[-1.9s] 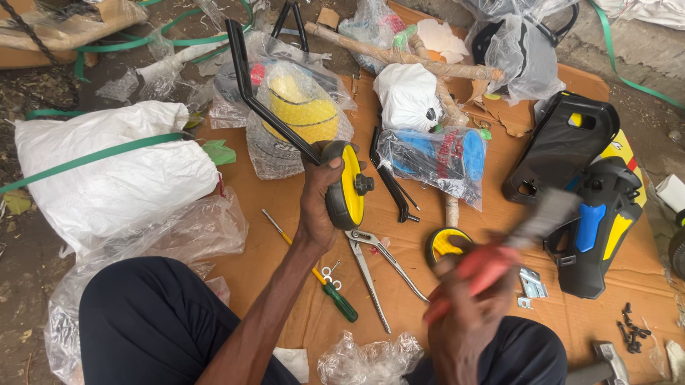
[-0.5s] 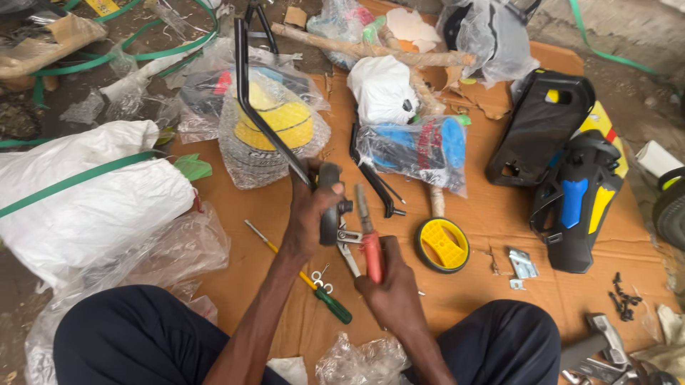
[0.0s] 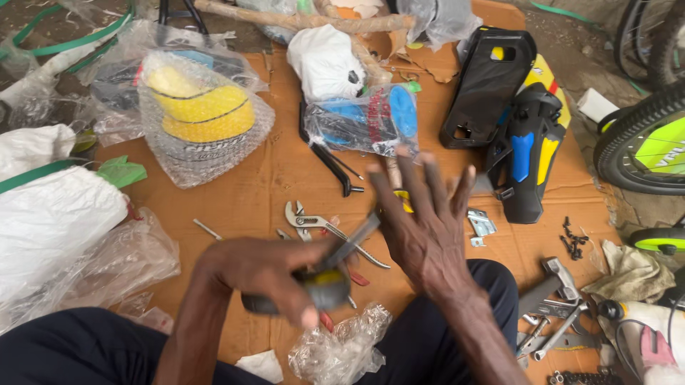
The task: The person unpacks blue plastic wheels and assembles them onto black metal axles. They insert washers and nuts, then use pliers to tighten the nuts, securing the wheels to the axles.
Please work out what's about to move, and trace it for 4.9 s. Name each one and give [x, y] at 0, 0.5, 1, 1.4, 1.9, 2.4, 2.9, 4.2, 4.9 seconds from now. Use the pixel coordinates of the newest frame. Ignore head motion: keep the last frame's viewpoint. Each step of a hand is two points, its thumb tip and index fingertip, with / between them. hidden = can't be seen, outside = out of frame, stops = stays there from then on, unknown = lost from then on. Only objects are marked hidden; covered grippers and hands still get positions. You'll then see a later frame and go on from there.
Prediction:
yellow training wheel on black bracket: [300, 289] [355, 199] [609, 155] [621, 208] [588, 233] stops
red-handled pliers: [323, 247] [312, 270] stops
clear plastic bag with red print: [361, 123] [361, 123] [361, 123] [361, 123] [361, 123] [361, 123] [368, 122] [369, 141] [268, 207]
blue plastic wheel: [396, 113] [396, 113] [396, 113] [396, 113] [396, 113] [396, 113] [402, 109] [402, 134] [305, 239]
blue plastic wheel: [342, 118] [342, 118] [342, 118] [342, 118] [342, 118] [342, 118] [336, 121] [342, 139] [240, 182]
left hand: [304, 321]/[348, 286] [315, 169]/[342, 156] [279, 163]/[290, 177] [277, 167]/[282, 176] [276, 195]/[273, 195] [255, 172]/[256, 178] [258, 174]/[258, 181] [261, 197]/[259, 202] [218, 164]/[253, 158]
right hand: [388, 214]/[382, 179] [366, 294]/[363, 290] [566, 218]/[560, 220] [593, 232]/[590, 243] [580, 211]/[587, 208] [344, 91]/[353, 83] [338, 95]/[351, 87] [369, 174]/[372, 153] [265, 186]/[264, 175]

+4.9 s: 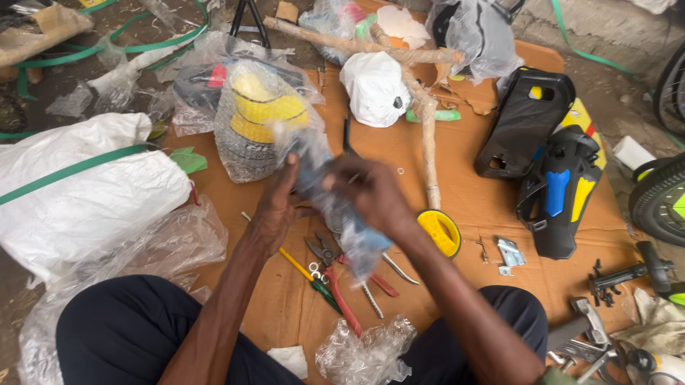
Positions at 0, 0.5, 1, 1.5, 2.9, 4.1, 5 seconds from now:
red-handled pliers: [340, 274] [339, 280] [395, 230] [401, 245] stops
clear plastic bag with red print: [332, 203] [300, 217] [298, 233] [311, 243] [304, 233] [315, 253] [303, 243]
blue plastic wheel: [362, 237] [323, 239] [314, 266] [313, 273] [310, 266] [305, 285] [265, 295]
blue plastic wheel: [312, 176] [290, 182] [305, 190] [321, 202] [308, 217] [329, 228] [307, 219]
left hand: [289, 160]/[314, 158] [256, 172]/[261, 183] [273, 180]/[281, 169] [297, 176]/[287, 175] [308, 172]/[308, 176] [340, 197]/[311, 204] [252, 157]/[241, 180]
right hand: [328, 184]/[327, 175] [339, 302]/[357, 252] [407, 231]/[406, 228] [345, 193]/[345, 186] [313, 177]/[320, 180] [356, 196]/[357, 189] [393, 196]/[378, 208]

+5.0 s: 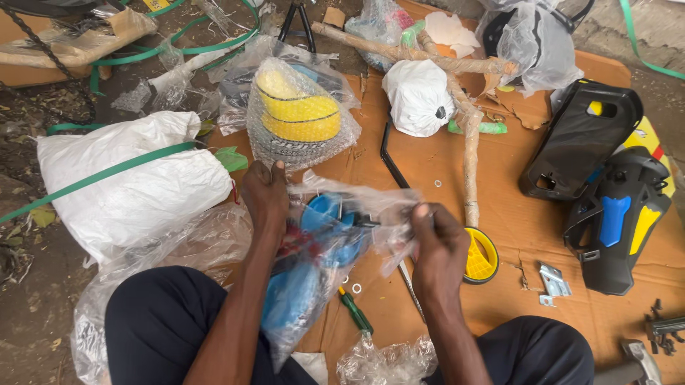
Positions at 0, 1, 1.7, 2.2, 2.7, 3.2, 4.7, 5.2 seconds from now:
clear plastic bag with red print: [326, 251] [361, 231] [395, 166] [403, 155] [504, 145] outside outside outside
blue plastic wheel: [287, 299] [362, 241] [330, 248] [302, 268] [302, 268] [302, 268] [302, 268] [306, 255]
blue plastic wheel: [332, 227] [363, 191] [365, 207] [368, 225] [391, 202] stops
black metal axle bracket: hidden hidden hidden [331, 178] [303, 171] [305, 174] [299, 184] [299, 184]
small clear packet of washers: hidden hidden hidden [281, 263] [281, 263] [281, 263] [281, 263] [301, 249]
small silver metal plate: hidden hidden hidden hidden [361, 255] [361, 255] [358, 244] [333, 262]
left hand: [282, 163]/[270, 184] [332, 194]/[330, 211] [294, 135]/[302, 148] [294, 136]/[305, 139] [239, 128]/[270, 110] [266, 131]/[252, 121] [305, 208]/[289, 164] [305, 303]/[328, 227]
right hand: [421, 210]/[404, 220] [395, 281]/[393, 262] [516, 117]/[528, 116] [539, 88]/[553, 85] [678, 75]/[675, 62] [302, 366]/[304, 297] [360, 255]/[354, 232] [339, 146]/[348, 141]

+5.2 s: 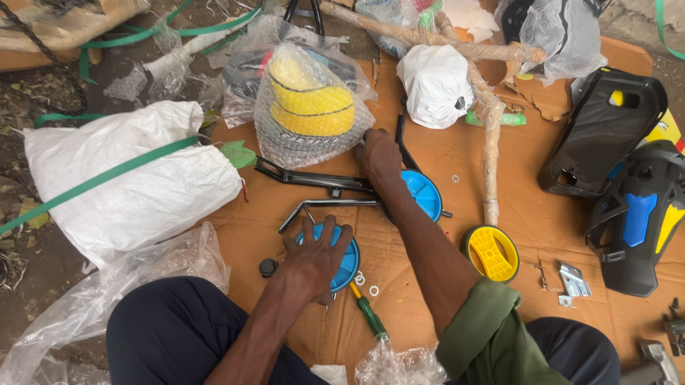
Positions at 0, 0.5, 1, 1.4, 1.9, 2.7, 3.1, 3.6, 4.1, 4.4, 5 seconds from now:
blue plastic wheel: [326, 257] [376, 219] stops
yellow screwdriver with green handle: [354, 289] [354, 289] [354, 289] [354, 289] [354, 289] [354, 289] [354, 289] [336, 279] [393, 245] [392, 241] [370, 328]
small clear packet of washers: [326, 253] [340, 240] [351, 230] [344, 253] [357, 244] [366, 229] [371, 223] [346, 193] [359, 194] [375, 212] [385, 206]
small silver metal plate: [356, 266] [328, 285] [329, 290] [376, 286] [441, 281] [624, 349] stops
small silver metal plate: [362, 141] [467, 226] hidden hidden hidden [580, 282] stops
left hand: [321, 304]/[346, 227] [357, 204]/[383, 197] [351, 227]/[357, 209] [352, 227]/[350, 215] [355, 244]/[337, 229] [358, 223]/[354, 227] [364, 213]/[363, 214] [345, 186]/[346, 187] [353, 187]/[359, 189] [375, 220]/[382, 204] [375, 199]/[377, 198]
right hand: [357, 141]/[367, 137] [469, 202]/[467, 205] [331, 298]/[317, 279] [297, 281]/[298, 269] [413, 283]/[410, 268] [531, 275]/[533, 263] [382, 245]/[383, 234] [343, 291]/[348, 280] [397, 261]/[401, 243] [403, 264]/[403, 255] [393, 271]/[395, 252]

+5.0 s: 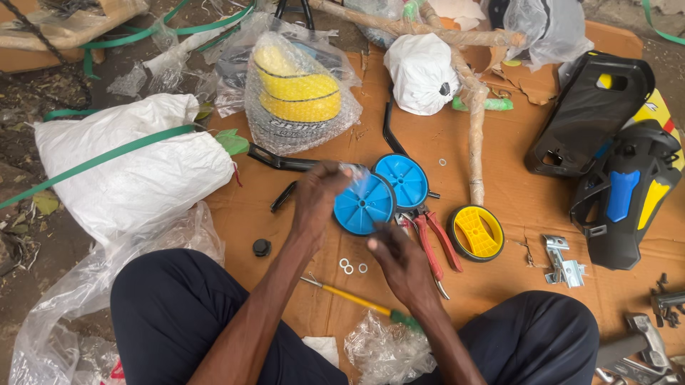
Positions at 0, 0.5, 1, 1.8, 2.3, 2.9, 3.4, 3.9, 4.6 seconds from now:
blue plastic wheel: [363, 203] [363, 203] [363, 203] [363, 203] [363, 203] [362, 204] [454, 187] [458, 196] [434, 209]
black metal axle bracket: [298, 164] [298, 164] [298, 164] [298, 164] [298, 164] [298, 164] [318, 168] [317, 166] [291, 172]
black metal axle bracket: [289, 189] [289, 189] [289, 189] [289, 189] [289, 189] [314, 186] hidden hidden [257, 159]
small clear packet of washers: [358, 179] [354, 210] [355, 249] [369, 243] [365, 245] [238, 247] stops
left hand: [351, 174]/[353, 173] [351, 198]/[353, 200] [323, 181]/[324, 182] [360, 240]/[357, 236] [340, 220]/[346, 205] [300, 173]/[290, 160] [311, 174]/[302, 176] [357, 188]/[353, 153] [237, 135]/[225, 132]
right hand: [371, 242]/[375, 226] [355, 214]/[356, 212] [353, 259]/[353, 262] [378, 247]/[377, 246] [361, 236]/[361, 235] [363, 221]/[409, 208] [443, 213]/[462, 209] [472, 223]/[478, 222] [429, 243]/[435, 210]

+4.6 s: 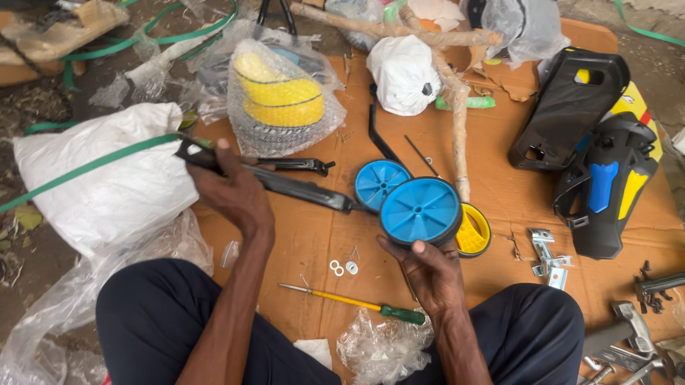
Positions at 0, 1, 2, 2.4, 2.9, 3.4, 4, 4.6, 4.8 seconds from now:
blue plastic wheel: [421, 212] [371, 216] [354, 217] [355, 219] [349, 220] [325, 196] [315, 197] [308, 196] [309, 196]
black metal axle bracket: [273, 181] [282, 183] [253, 160] [257, 155] [253, 151] [224, 158] [196, 148] [205, 159] [206, 158]
left hand: [222, 145]/[209, 143] [245, 145]/[245, 151] [307, 173]/[332, 156] [321, 181]/[344, 165] [316, 176]/[340, 157] [276, 156]/[306, 144] [264, 154]/[293, 139] [261, 155]/[286, 144] [262, 155]/[285, 145]
right hand: [416, 246]/[421, 213] [352, 263]/[380, 216] [345, 272]/[368, 178] [331, 259]/[381, 184] [342, 266]/[366, 189] [373, 254]/[359, 237] [366, 259]/[367, 254] [348, 274]/[351, 270] [354, 271]/[353, 269]

